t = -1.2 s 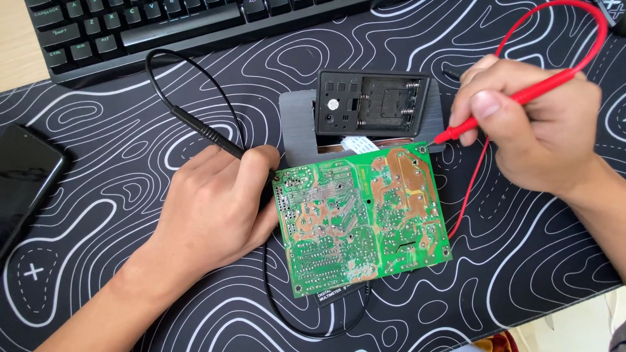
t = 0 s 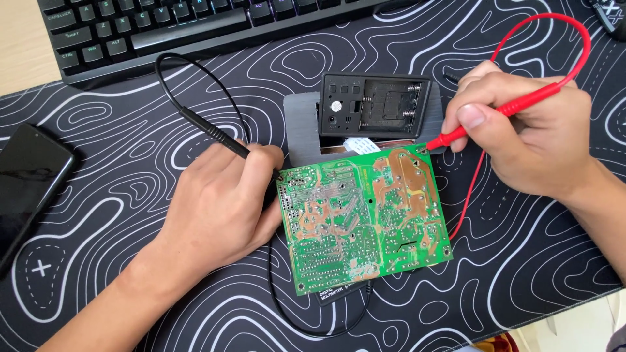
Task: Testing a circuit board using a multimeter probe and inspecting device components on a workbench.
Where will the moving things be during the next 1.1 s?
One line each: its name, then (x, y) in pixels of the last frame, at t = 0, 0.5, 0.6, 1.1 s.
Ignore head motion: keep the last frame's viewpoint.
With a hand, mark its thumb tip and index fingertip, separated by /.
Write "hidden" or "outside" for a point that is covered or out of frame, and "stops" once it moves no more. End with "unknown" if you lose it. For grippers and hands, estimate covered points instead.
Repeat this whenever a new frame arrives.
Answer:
black multimeter probe: (229, 143) (253, 127) stops
left hand: (290, 181)/(272, 163) (208, 147)/(207, 142) (186, 129)/(182, 107) (189, 123)/(176, 81)

